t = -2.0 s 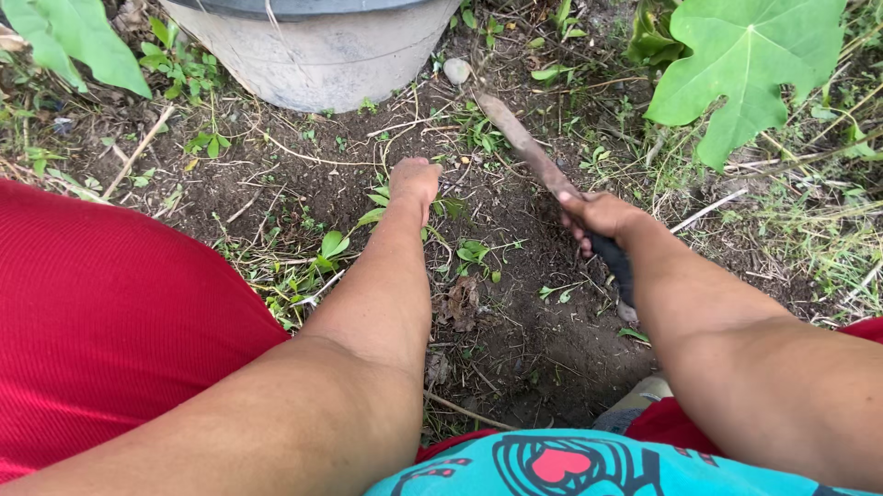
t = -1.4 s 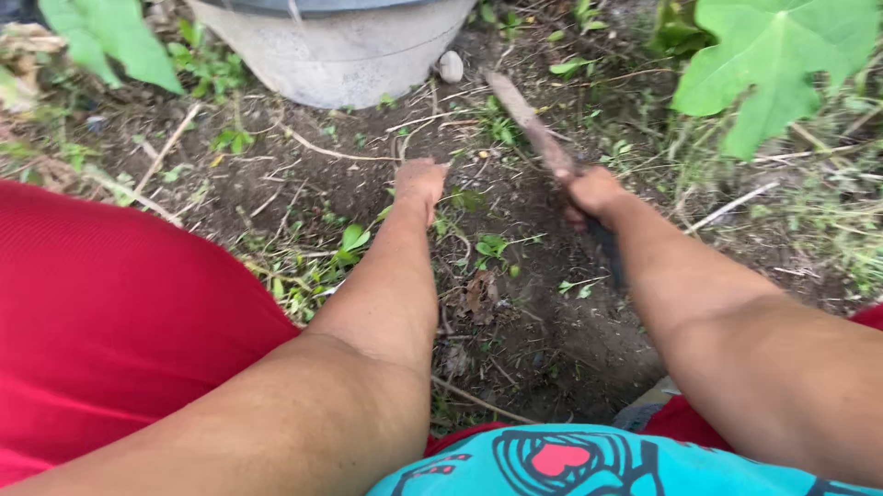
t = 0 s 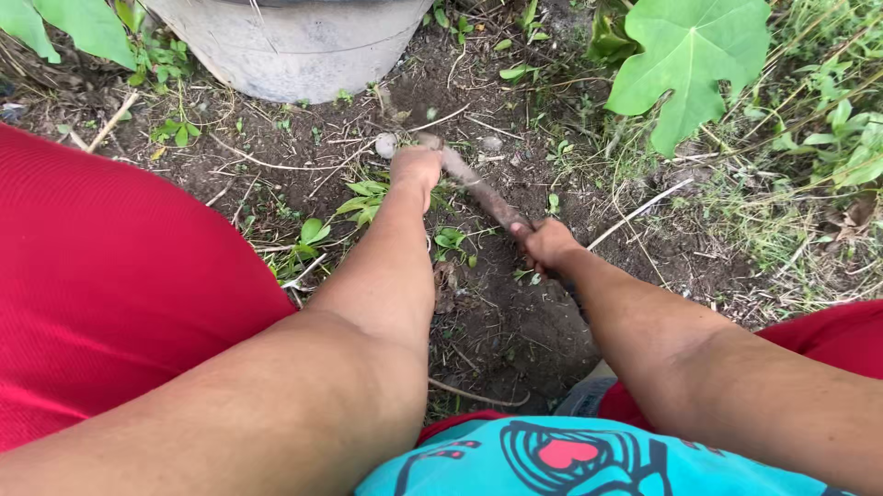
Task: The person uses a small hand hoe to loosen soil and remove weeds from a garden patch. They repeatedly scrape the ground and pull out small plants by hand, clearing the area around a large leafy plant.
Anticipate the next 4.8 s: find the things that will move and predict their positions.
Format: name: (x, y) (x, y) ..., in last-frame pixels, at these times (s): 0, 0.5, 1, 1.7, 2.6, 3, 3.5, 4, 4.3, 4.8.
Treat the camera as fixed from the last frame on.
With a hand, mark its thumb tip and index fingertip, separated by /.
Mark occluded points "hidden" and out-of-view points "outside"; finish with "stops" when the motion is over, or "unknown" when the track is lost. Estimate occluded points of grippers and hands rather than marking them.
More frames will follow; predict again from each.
black-handled machete: (510, 220) (548, 204) (585, 190) (562, 202) (541, 240) (621, 237) (623, 265) (596, 289) (657, 246) (642, 262)
left hand: (436, 160)/(435, 161) (456, 156)/(448, 154) (453, 157)/(455, 158) (449, 158)/(449, 158) (494, 161)/(489, 161) (482, 175)/(484, 182) (511, 179)/(502, 174) (519, 178)/(511, 183) stops
right hand: (515, 226)/(527, 250) (553, 213)/(556, 228) (583, 188)/(584, 210) (557, 205)/(561, 223) (529, 248)/(529, 274) (603, 235)/(587, 255) (607, 266)/(600, 281) (620, 271)/(608, 292) (641, 256)/(635, 272) (616, 266)/(611, 285)

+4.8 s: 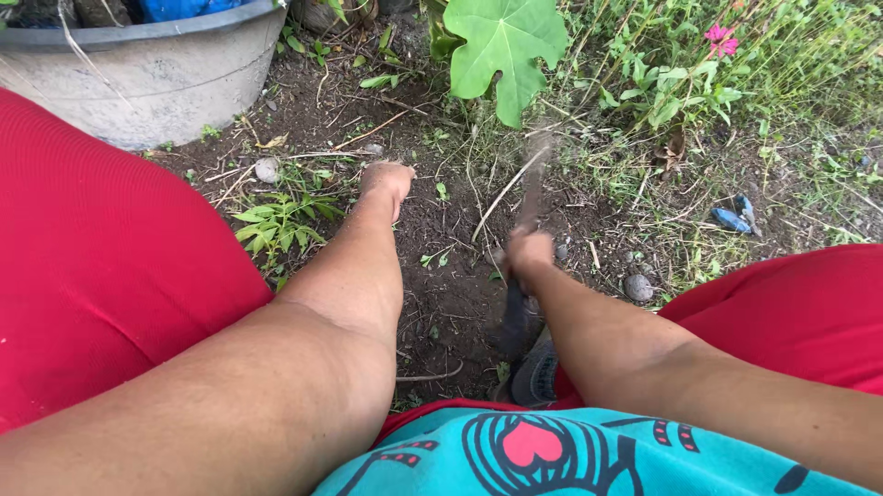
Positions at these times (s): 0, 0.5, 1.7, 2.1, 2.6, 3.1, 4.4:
black-handled machete: (526, 229) (506, 256) (543, 201) (538, 202) (553, 180) (521, 229) (493, 221)
left hand: (412, 171)/(404, 175) (412, 172)/(402, 175) (409, 175)/(405, 184) (412, 176)/(408, 189) (412, 173)/(400, 180) (408, 178)/(399, 182) (396, 178)/(386, 183)
right hand: (505, 235)/(504, 254) (501, 246)/(499, 264) (528, 220)/(526, 233) (529, 221)/(528, 231) (531, 201)/(530, 213) (505, 223)/(506, 235) (475, 229)/(475, 245)

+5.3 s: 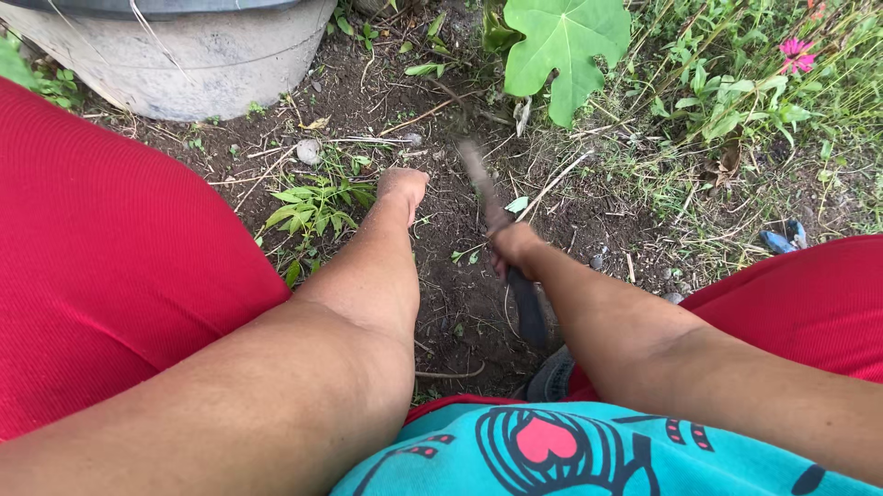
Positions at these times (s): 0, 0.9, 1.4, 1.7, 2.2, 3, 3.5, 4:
black-handled machete: (499, 230) (490, 238) (494, 257) (544, 214) (507, 239) (507, 206) (515, 237) (512, 249)
left hand: (426, 176)/(418, 183) (415, 173)/(416, 187) (420, 177)/(418, 193) (414, 178)/(412, 191) (408, 181)/(406, 191) (390, 181)/(388, 189) (407, 184)/(403, 191) (408, 183)/(403, 188)
right hand: (495, 224)/(496, 240) (479, 245)/(486, 262) (496, 248)/(499, 262) (526, 213)/(516, 233) (499, 232)/(497, 252) (498, 205)/(494, 225) (510, 230)/(502, 247) (511, 244)/(500, 261)

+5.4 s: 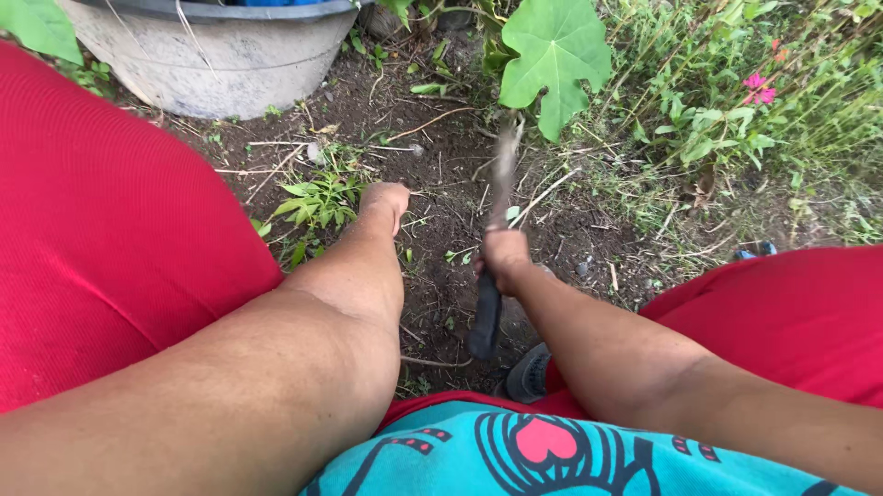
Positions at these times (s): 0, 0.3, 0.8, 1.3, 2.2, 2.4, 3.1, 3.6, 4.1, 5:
black-handled machete: (495, 230) (446, 195) (418, 205) (410, 195) (359, 248) (415, 218) (398, 195) (396, 192) (396, 186) (451, 210)
round pale gray stone: (316, 152) (316, 152) (166, 162) (183, 165) stops
clump of narrow-leaved weeds: (322, 200) (326, 172) (317, 176) (329, 187) (294, 206) (337, 255) stops
small yellow leaf: (327, 130) (327, 130) (327, 130) (327, 130) (327, 130) (327, 130) hidden hidden hidden (403, 83)
left hand: (401, 191)/(395, 193) (336, 182)/(327, 188) (264, 161)/(225, 169) (275, 174)/(220, 177) (236, 184)/(230, 180) (195, 190)/(193, 188) (246, 179)/(224, 174) (284, 83)/(262, 85) (238, 91)/(221, 95) (294, 230)/(278, 227)
right hand: (491, 227)/(480, 248) (447, 199)/(444, 213) (414, 213)/(426, 225) (403, 196)/(409, 220) (364, 261)/(379, 268) (421, 233)/(429, 234) (390, 202)/(394, 214) (392, 202)/(389, 210) (391, 198)/(390, 214) (455, 226)/(458, 234)

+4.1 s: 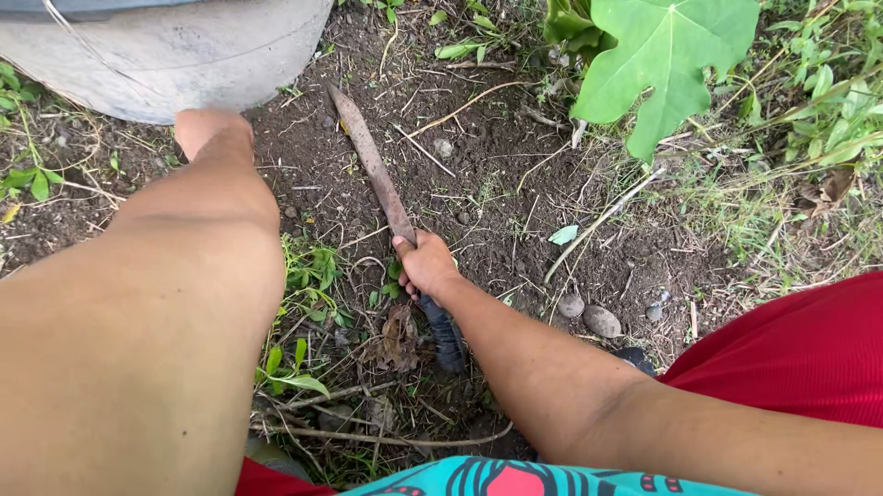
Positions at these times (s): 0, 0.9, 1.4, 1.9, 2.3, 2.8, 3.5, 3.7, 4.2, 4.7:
black-handled machete: (400, 225) (466, 242) (440, 259) (448, 250) (450, 259) (437, 249) (391, 290) (416, 234) (429, 214) (427, 200)
small yellow leaf: hidden (329, 204) (268, 240) stops
left hand: (237, 131)/(222, 137) (301, 281)/(287, 275) (306, 287)/(297, 287) (306, 288)/(299, 286) (308, 283)/(292, 282) (303, 277)/(268, 276) (305, 275)/(273, 272) (302, 273)/(269, 273) (287, 258)/(259, 259) (293, 258)/(262, 257)
right hand: (395, 240)/(397, 255) (470, 261)/(477, 265) (438, 261)/(449, 290) (452, 243)/(451, 276) (452, 255)/(454, 287) (428, 250)/(437, 278) (397, 298)/(414, 316) (409, 233)/(412, 257) (416, 215)/(417, 229) (412, 210)/(414, 219)

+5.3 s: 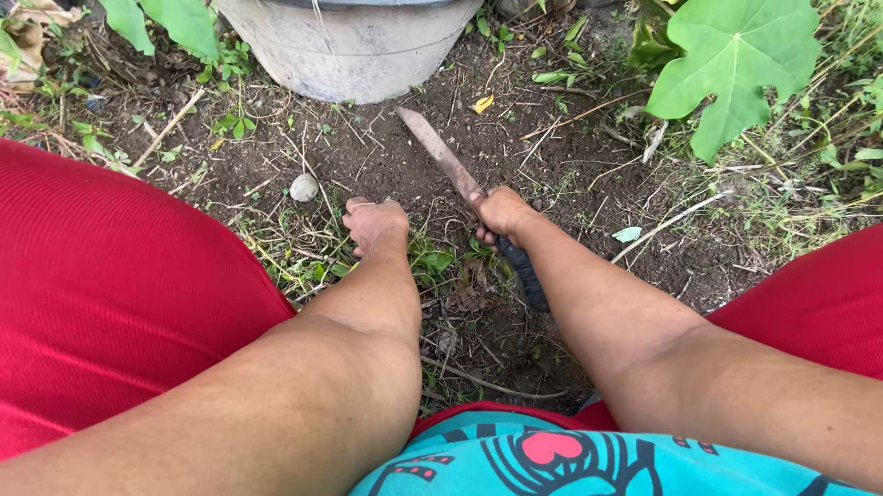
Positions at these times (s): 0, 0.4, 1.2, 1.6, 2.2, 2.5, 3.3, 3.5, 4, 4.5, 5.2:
black-handled machete: (475, 197) (511, 166) (524, 184) (489, 193) (523, 145) (530, 136) (531, 141) (581, 123) (535, 127) (578, 128) (504, 171)
small yellow leaf: (483, 103) (483, 103) (483, 103) (493, 95) (561, 64) (579, 56) (595, 83) stops
left hand: (391, 206)/(363, 202) (391, 210)/(366, 205) (390, 214)/(363, 209) (418, 194)/(411, 201) (409, 193)/(402, 201) (408, 194)/(404, 199) (448, 179)/(434, 177) (443, 180)/(430, 178) (447, 173)/(433, 174) stops
right hand: (472, 195)/(477, 220) (501, 162)/(493, 175) (514, 180)/(508, 198) (468, 189)/(473, 206) (503, 151)/(503, 160) (532, 137)/(521, 154) (531, 142)/(526, 156) (569, 129)/(555, 140) (535, 131)/(521, 150) (557, 135)/(539, 148) (500, 178)/(491, 198)

